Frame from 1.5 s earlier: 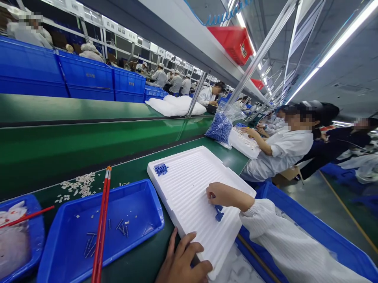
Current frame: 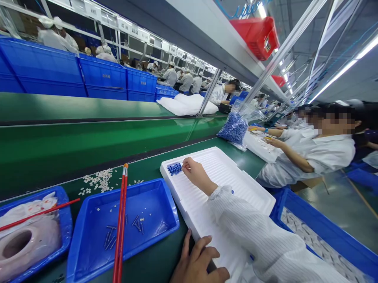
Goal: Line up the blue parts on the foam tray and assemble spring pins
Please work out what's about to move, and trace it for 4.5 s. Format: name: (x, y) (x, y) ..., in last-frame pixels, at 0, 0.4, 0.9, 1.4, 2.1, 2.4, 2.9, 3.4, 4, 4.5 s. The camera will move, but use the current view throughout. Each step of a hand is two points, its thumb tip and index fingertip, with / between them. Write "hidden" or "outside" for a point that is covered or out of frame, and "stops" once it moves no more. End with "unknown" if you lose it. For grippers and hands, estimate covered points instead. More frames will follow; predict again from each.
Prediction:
small blue plastic part: hidden (230, 192) (228, 193) (194, 173) hidden hidden hidden hidden hidden hidden
small blue plastic part: hidden hidden hidden hidden hidden (230, 205) (232, 205) (237, 201) (195, 169) (184, 165)
left hand: (229, 278)/(223, 273) (227, 281)/(224, 273) (227, 278)/(223, 273) (230, 280)/(224, 274) (228, 278)/(224, 272) (230, 275)/(225, 273) (222, 276)/(223, 272) (223, 277)/(224, 272) (229, 274)/(223, 272) (227, 269)/(222, 272)
right hand: (178, 166)/(180, 164) (216, 176)/(220, 176) (221, 191)/(226, 192) (191, 170)/(193, 170) (211, 187)/(215, 187) (224, 206)/(226, 204) (229, 203)/(232, 202) (231, 195)/(235, 196) (193, 166)/(195, 167) (181, 165)/(183, 165)

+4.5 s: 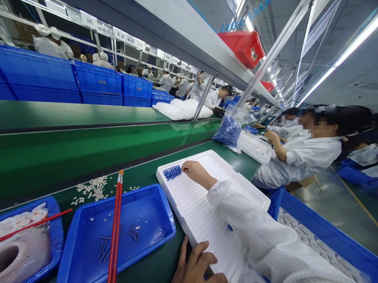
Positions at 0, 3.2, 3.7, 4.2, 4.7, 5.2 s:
small blue plastic part: hidden (198, 177) (184, 168) (184, 169) hidden hidden
bunch of metal spring pins: (118, 241) (118, 241) (118, 241) (118, 241) (118, 241) (139, 232)
right hand: (178, 169)/(180, 169) (196, 171)/(197, 172) (183, 164)/(184, 166) (184, 161)/(185, 162) (124, 250)/(104, 243) (140, 240)/(124, 239)

